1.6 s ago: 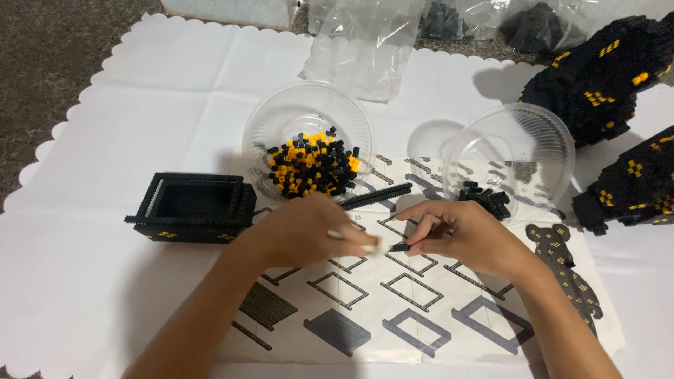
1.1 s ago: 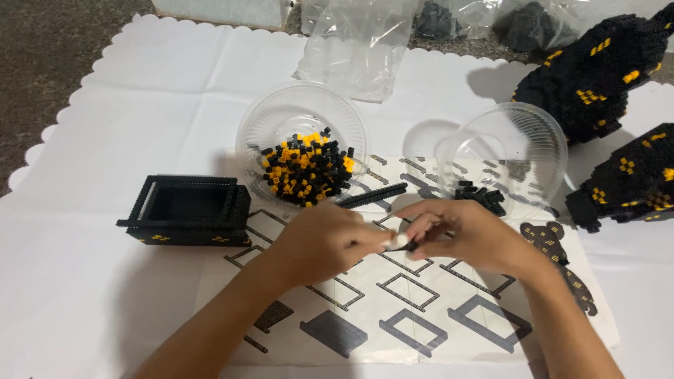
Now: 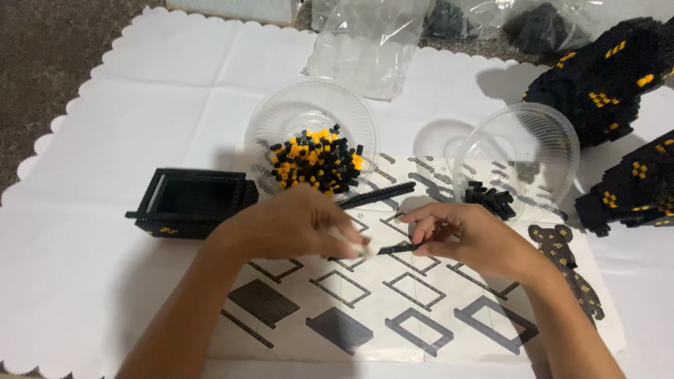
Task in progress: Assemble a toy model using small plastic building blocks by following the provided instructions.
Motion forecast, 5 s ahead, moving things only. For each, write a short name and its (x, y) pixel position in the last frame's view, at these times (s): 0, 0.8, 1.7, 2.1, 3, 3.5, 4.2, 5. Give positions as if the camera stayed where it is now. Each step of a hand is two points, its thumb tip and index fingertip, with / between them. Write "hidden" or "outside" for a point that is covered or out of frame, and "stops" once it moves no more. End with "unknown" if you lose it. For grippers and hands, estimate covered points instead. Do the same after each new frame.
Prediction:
small white plastic hammer: (356, 246) (330, 228) (341, 243) (342, 245) (344, 248) hidden hidden (282, 255)
L-shaped black block assembly: (398, 248) (414, 202) (412, 198) (413, 199) (413, 204) (416, 201) (406, 211) (412, 279)
left hand: (357, 253)/(368, 244) (320, 229)/(316, 243) (378, 204)/(374, 201) (383, 208)/(375, 214) (387, 212)/(377, 219) (383, 205)/(377, 213) (373, 212)/(362, 225) (389, 255)/(396, 232)
right hand: (419, 253)/(403, 239) (490, 208)/(497, 174) (482, 210)/(482, 179) (481, 205)/(476, 178) (478, 208)/(470, 181) (478, 207)/(476, 178) (469, 211)/(463, 184) (462, 203)/(462, 187)

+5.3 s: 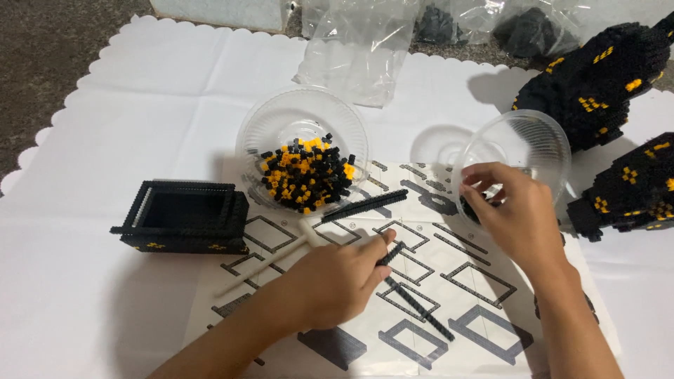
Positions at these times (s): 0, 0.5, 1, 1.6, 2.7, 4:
L-shaped black block assembly: (406, 295) (411, 300) (407, 302) (415, 270) (377, 252) (379, 260)
clear plastic bowl of black blocks: (512, 168) (513, 175) (497, 171) (514, 166) stops
small black block: hidden hidden hidden (471, 175) (437, 190) (411, 209)
left hand: (385, 272)/(390, 235) (387, 278)/(391, 237) (385, 277)/(391, 235) (391, 252)/(381, 249) (381, 208)/(379, 203) (390, 222)/(390, 212)
right hand: (465, 187)/(464, 179) (470, 194)/(464, 181) (461, 204)/(458, 192) (467, 182)/(465, 167) (445, 201)/(434, 178) (425, 213)/(420, 196)

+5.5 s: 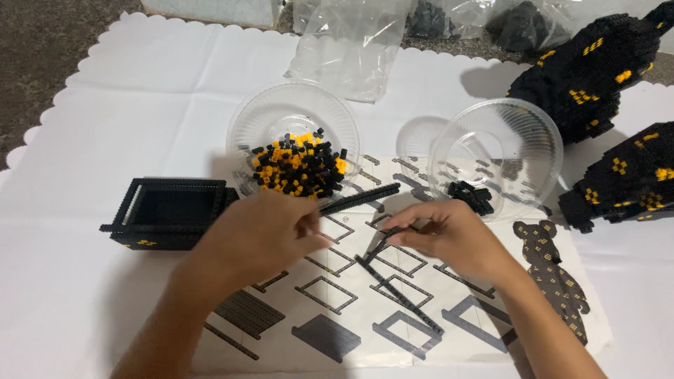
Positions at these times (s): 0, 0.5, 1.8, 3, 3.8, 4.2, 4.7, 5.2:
small white plastic hammer: hidden (334, 232) (360, 216) (368, 255) (366, 219) (350, 203) (362, 221) (389, 264)
L-shaped black block assembly: (385, 284) (382, 287) (373, 262) (379, 265) (376, 263) (377, 263) (379, 267) (412, 273)
left hand: (322, 237)/(318, 231) (319, 238)/(331, 230) (358, 216)/(358, 216) (370, 257)/(367, 261) (355, 224)/(356, 231) (347, 200)/(349, 200) (361, 226)/(352, 233) (383, 262)/(377, 272)
right hand: (393, 243)/(383, 228) (396, 236)/(376, 225) (385, 274)/(373, 191) (384, 278)/(369, 198) (383, 276)/(371, 200) (379, 283)/(367, 197) (388, 283)/(380, 186) (390, 279)/(381, 190)

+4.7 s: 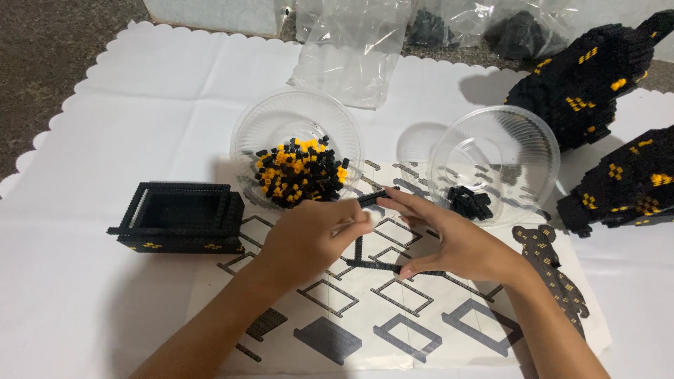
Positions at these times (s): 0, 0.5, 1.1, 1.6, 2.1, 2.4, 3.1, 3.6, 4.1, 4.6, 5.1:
small white plastic hammer: (365, 216) (392, 257) (367, 209) (368, 216) (369, 199) (373, 202) (367, 218) (355, 254) (387, 270) (387, 273) (336, 223)
L-shaped black block assembly: (381, 266) (413, 272) (385, 270) (386, 277) (395, 274) (391, 281) (379, 284) stops
left hand: (363, 225)/(354, 232) (385, 260)/(380, 271) (357, 218)/(356, 220) (363, 224)/(357, 234) (369, 208)/(363, 213) (368, 212)/(365, 215) (368, 223)/(351, 239) (357, 262)/(342, 269) (383, 280)/(369, 287) (385, 284)/(372, 293) (349, 230)/(333, 234)
right hand: (390, 281)/(382, 187) (392, 278)/(383, 191) (396, 290)/(380, 194) (402, 295)/(380, 204) (407, 287)/(390, 189) (395, 293)/(382, 202) (388, 296)/(371, 196) (389, 295)/(367, 199) (391, 294)/(366, 202) (389, 295)/(364, 204) (433, 213)/(419, 194)

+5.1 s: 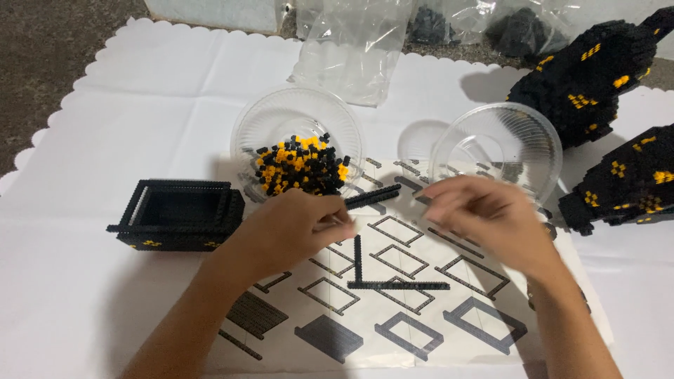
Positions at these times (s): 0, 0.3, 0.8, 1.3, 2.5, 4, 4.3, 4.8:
small white plastic hammer: (339, 223) (290, 229) (262, 219) (275, 226) stops
L-shaped black block assembly: (385, 285) (385, 285) (385, 285) (385, 286) (388, 266) (370, 276) stops
left hand: (353, 231)/(337, 235) (312, 240)/(309, 246) (369, 236)/(350, 224) (371, 245)/(367, 227) (383, 217)/(381, 204) (380, 216)/(387, 208) (374, 219)/(387, 213) (377, 219)/(388, 216)
right hand: (437, 214)/(423, 194) (466, 181)/(475, 176) (461, 207)/(462, 186) (468, 189)/(466, 170) (459, 198)/(451, 180) (480, 161)/(477, 159) stops

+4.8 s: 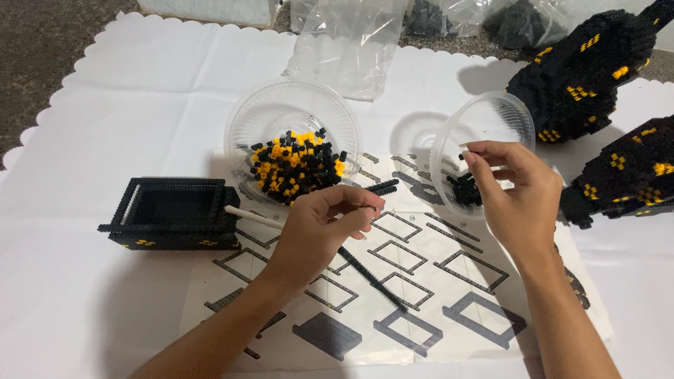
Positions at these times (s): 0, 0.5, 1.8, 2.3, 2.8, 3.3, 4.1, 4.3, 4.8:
L-shaped black block assembly: (361, 270) (369, 265) (380, 265) (386, 258) (390, 259) (396, 265) stops
small black block: (462, 157) (464, 153) (462, 154) (436, 169) (393, 205) stops
left hand: (371, 212)/(382, 209) (372, 212)/(385, 202) (377, 220)/(383, 195) (381, 220)/(382, 200) (381, 218)/(378, 192) stops
right hand: (471, 155)/(469, 150) (475, 152)/(470, 146) (475, 153)/(470, 149) (443, 177)/(445, 171) (406, 216)/(401, 207) (403, 214)/(400, 204) (397, 217)/(393, 208) stops

